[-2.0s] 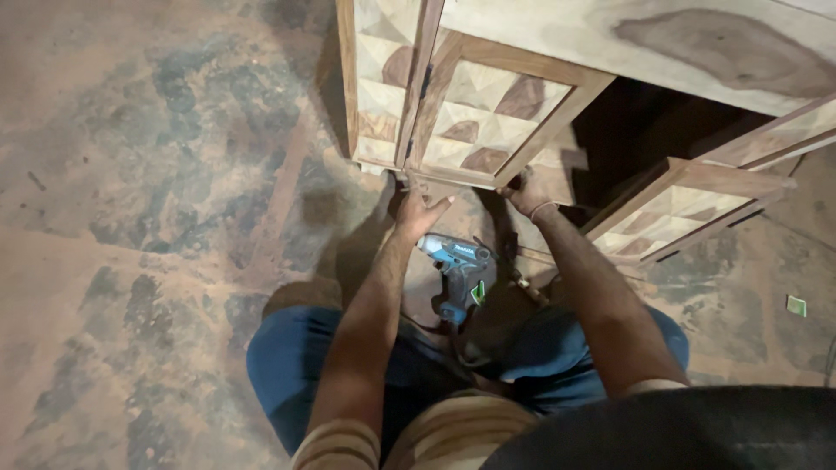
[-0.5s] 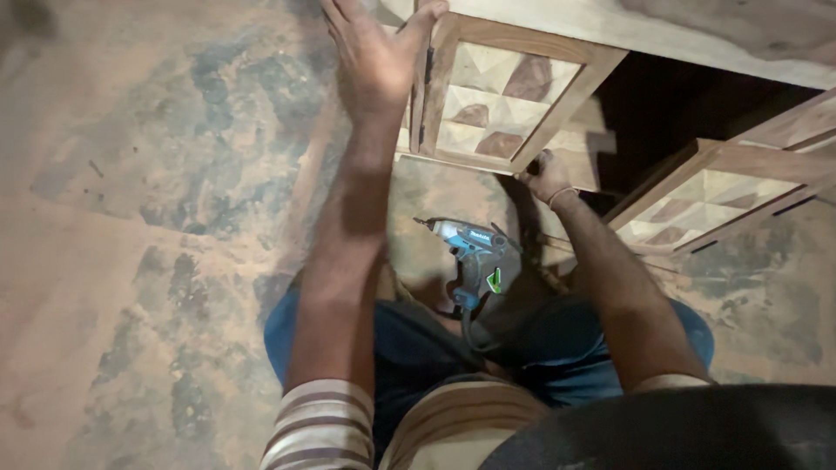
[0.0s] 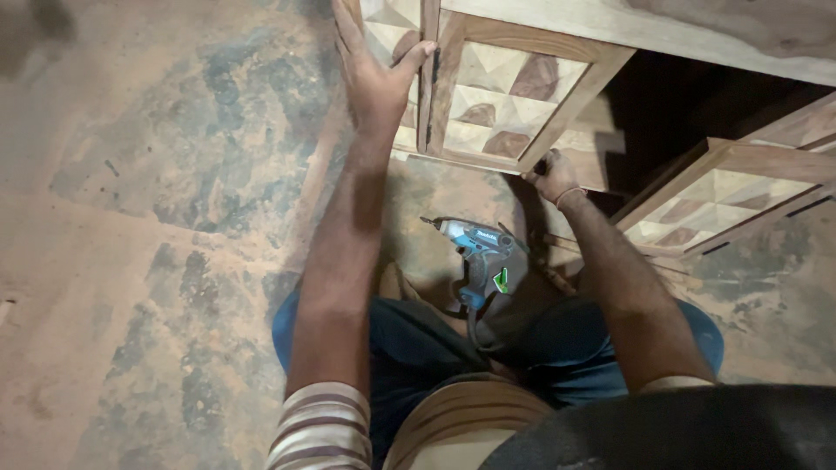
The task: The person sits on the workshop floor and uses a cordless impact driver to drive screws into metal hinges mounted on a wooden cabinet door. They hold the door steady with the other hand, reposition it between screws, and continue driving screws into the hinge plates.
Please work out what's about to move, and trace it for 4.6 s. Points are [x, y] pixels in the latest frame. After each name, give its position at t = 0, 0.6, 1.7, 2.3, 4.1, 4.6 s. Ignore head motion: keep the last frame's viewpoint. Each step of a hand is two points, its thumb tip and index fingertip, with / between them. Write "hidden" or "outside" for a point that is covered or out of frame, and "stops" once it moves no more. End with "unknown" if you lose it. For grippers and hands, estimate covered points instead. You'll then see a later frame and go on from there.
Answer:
hinged wooden cabinet door: [512, 97] [515, 97] [492, 152] [387, 174] hidden [377, 87]
left hand: [435, 42]/outside [405, 173]/[375, 140] [423, 184]/[403, 163] [391, 199]/[339, 179] unknown
right hand: [513, 171]/[521, 151] [516, 169]/[524, 152] [515, 171]/[523, 151] [445, 298]/[443, 277] unknown

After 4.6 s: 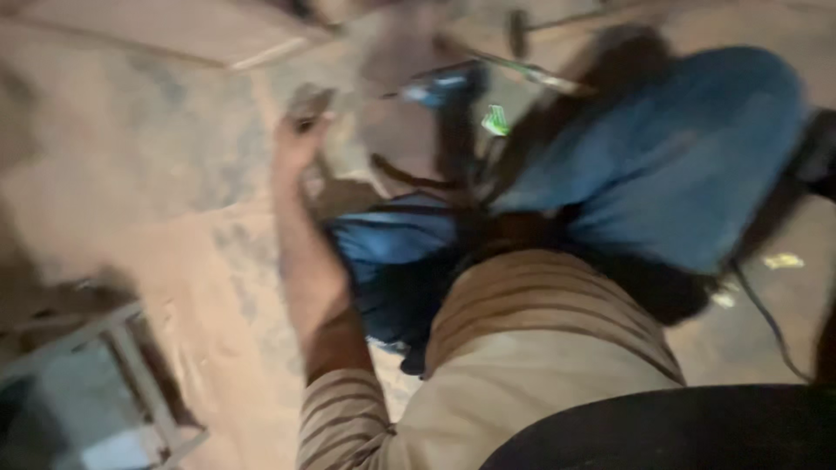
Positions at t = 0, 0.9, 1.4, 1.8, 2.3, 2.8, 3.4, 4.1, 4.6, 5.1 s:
blue Makita impact driver: [444, 91] [445, 113] [459, 95] [444, 86] [431, 90] [437, 89] [407, 33] [402, 36] [392, 39] [389, 26]
hinged wooden cabinet door: [216, 29] [216, 29] [216, 29] [216, 29] [216, 29] [216, 29] [216, 29] [216, 29] [148, 12] outside
small metal screw: hidden hidden hidden hidden [339, 87] [337, 69] [315, 14] [301, 11] [296, 15] [295, 6]
left hand: [332, 114]/[318, 101] [429, 123]/[434, 106] [374, 86]/[373, 73] [331, 77]/[327, 64] [326, 84]/[324, 69] [321, 64]/[324, 54] [308, 12]/[305, 2] [299, 57]/[302, 51] outside [43, 1]/outside

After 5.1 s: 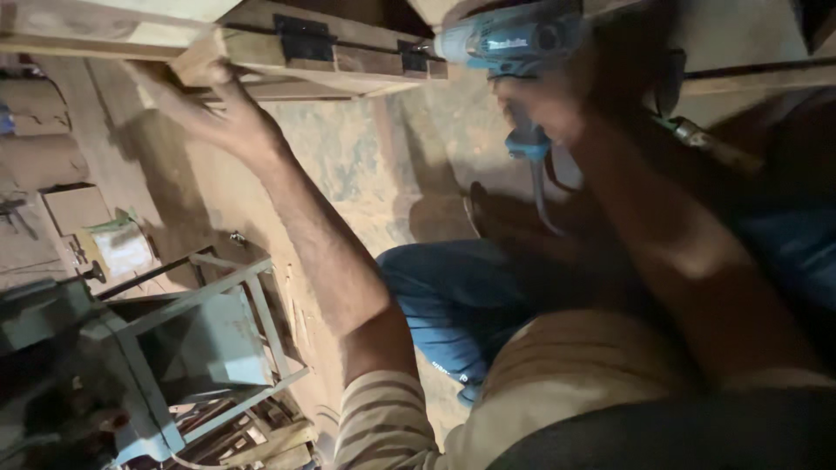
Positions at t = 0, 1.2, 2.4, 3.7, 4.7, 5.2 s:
blue Makita impact driver: [515, 46] outside outside outside outside outside
left hand: [212, 79]/[124, 67] [240, 56]/[131, 60] [243, 56]/[134, 59] [245, 56]/[135, 62] [245, 50]/[143, 61] [238, 55]/[138, 70]
right hand: [503, 92]/[498, 75] [447, 53]/[418, 24] [432, 51]/[424, 36] [421, 50]/[422, 44] outside outside

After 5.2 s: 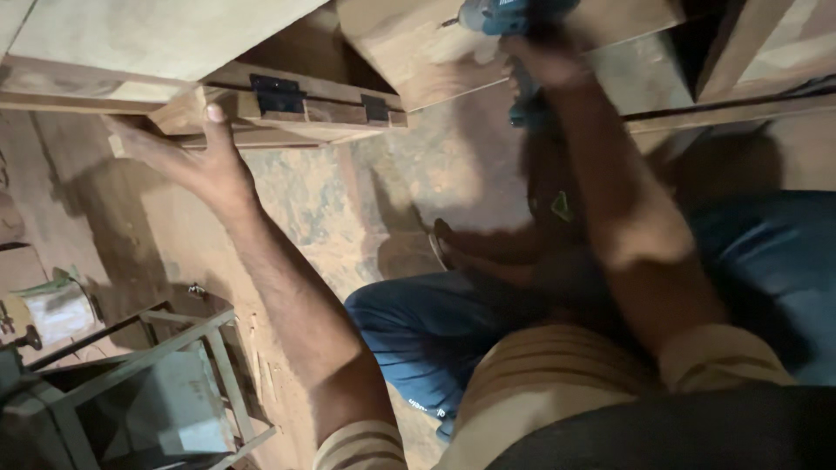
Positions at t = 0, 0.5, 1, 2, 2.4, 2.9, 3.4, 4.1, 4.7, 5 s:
blue Makita impact driver: [520, 18] [512, 10] [505, 14] [388, 41] [387, 42] [390, 44] [375, 27] [385, 30] stops
left hand: [211, 106]/[108, 121] [212, 104]/[112, 119] [215, 106]/[115, 119] [233, 96]/[108, 106] [233, 95]/[110, 106] [232, 96]/[109, 105] [230, 97]/[113, 110] [228, 101]/[114, 111] [223, 107]/[113, 119] [222, 106]/[110, 114]
right hand: [498, 38]/[501, 47] [486, 29]/[507, 13] [487, 40]/[488, 44] [378, 103]/[379, 99] [377, 103]/[382, 102] [377, 106]/[382, 106] [380, 89]/[378, 91] [387, 93]/[377, 81] [387, 84]/[385, 86] [390, 89]/[390, 89]

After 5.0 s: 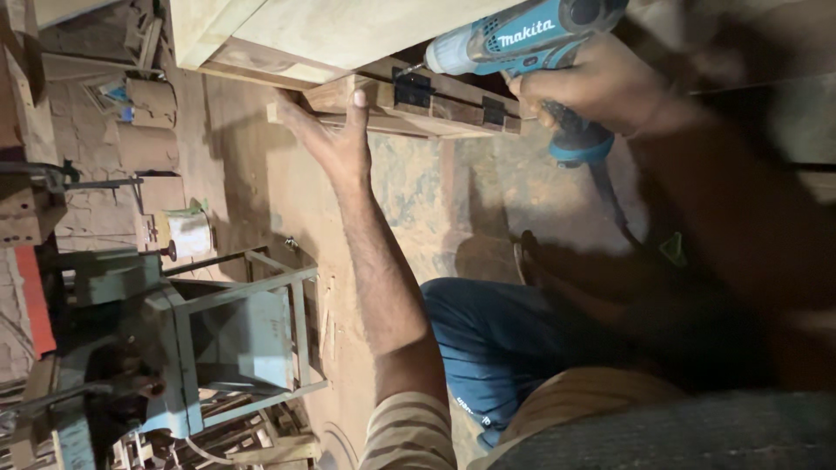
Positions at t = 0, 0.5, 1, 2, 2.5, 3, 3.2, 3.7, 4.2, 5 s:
blue Makita impact driver: [533, 35] [539, 38] [578, 21] [605, 29] [562, 56] [556, 59] [551, 66] [560, 58] [547, 72] [549, 64]
right hand: [522, 100]/[523, 100] [522, 100]/[515, 89] [569, 62]/[560, 58] [590, 71]/[590, 63] [539, 114]/[534, 104] [538, 121]/[536, 113] [538, 120]/[535, 113] [544, 117]/[543, 110] [533, 121]/[531, 105] [530, 120]/[533, 115]

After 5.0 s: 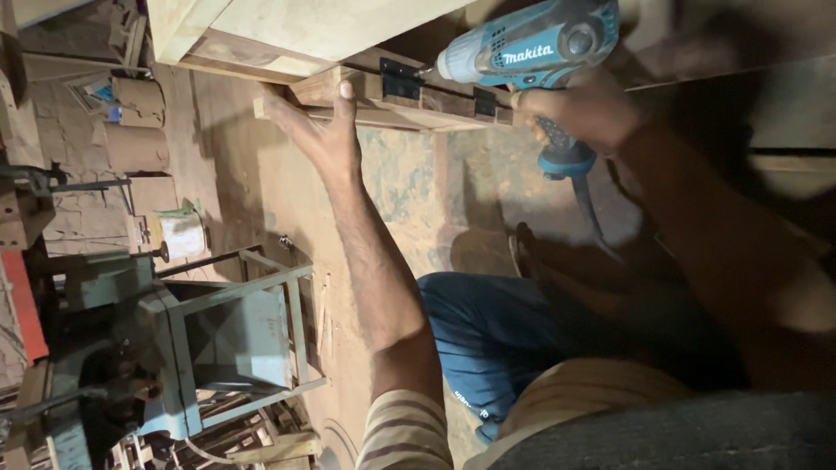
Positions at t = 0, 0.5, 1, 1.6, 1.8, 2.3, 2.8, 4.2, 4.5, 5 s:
blue Makita impact driver: [538, 50] [540, 50] [534, 41] [513, 66] [539, 43] [513, 58] [511, 62] [731, 21] [690, 28] [643, 135]
hinged wooden cabinet door: [383, 108] [381, 108] [378, 111] [375, 114] [376, 113] [375, 115] [374, 114] [358, 115] stops
left hand: [345, 85]/[259, 85] [345, 86]/[257, 81] [344, 70]/[251, 80] [348, 74]/[251, 84] [351, 76]/[251, 86] [350, 82]/[251, 85] [352, 86]/[250, 83] [549, 30]/[543, 14] [553, 9]/[549, 2] [533, 165]/[534, 163]
right hand: [520, 108]/[523, 103] [520, 107]/[522, 93] [512, 97]/[513, 89] [497, 107]/[492, 81] [506, 98]/[505, 90] [499, 108]/[498, 106] [495, 115]/[490, 104] outside outside [602, 128]/[596, 130]

